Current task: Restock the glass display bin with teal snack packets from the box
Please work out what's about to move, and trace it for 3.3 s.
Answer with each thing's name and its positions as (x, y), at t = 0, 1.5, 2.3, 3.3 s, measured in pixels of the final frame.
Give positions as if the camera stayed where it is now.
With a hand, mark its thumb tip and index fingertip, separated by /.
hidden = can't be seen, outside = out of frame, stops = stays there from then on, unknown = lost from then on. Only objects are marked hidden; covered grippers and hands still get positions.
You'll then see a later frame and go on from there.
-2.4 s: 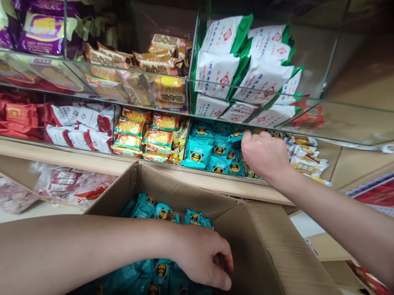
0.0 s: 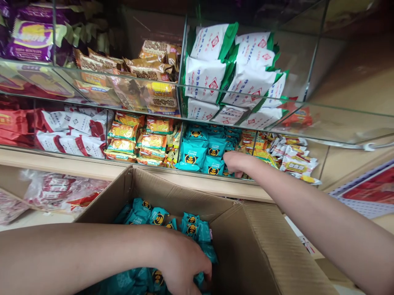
teal snack packet: (229, 164) (227, 150) hidden (230, 141)
right hand: (232, 172)/(230, 172) (233, 147)/(231, 147) unknown

